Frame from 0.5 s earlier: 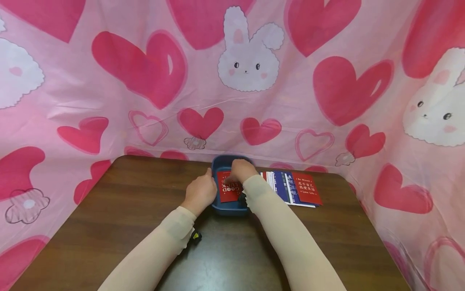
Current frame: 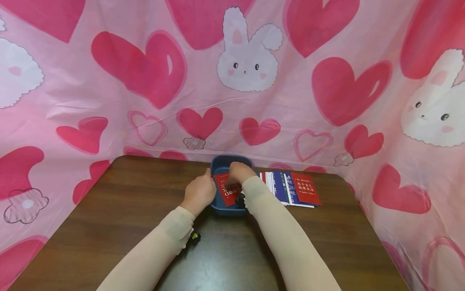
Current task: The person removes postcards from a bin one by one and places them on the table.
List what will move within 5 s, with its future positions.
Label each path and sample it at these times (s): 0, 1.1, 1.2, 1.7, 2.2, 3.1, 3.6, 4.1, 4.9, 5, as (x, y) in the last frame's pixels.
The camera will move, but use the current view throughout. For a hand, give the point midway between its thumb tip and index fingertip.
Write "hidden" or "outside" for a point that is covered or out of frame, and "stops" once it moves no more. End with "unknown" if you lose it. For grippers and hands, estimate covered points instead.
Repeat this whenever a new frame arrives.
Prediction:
red GOOD LUCK postcard: (230, 189) (232, 183) (232, 182) (251, 164) (285, 162) (307, 187) stops
right hand: (228, 185) (236, 172) (234, 171) (258, 155) (293, 153) (316, 183) (316, 184) unknown

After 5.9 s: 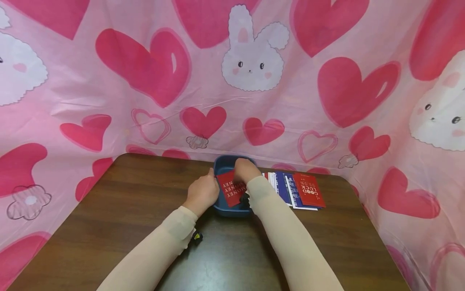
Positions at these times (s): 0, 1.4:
red MONEY postcard: (232, 188) (284, 166)
right hand: (235, 180) (287, 155)

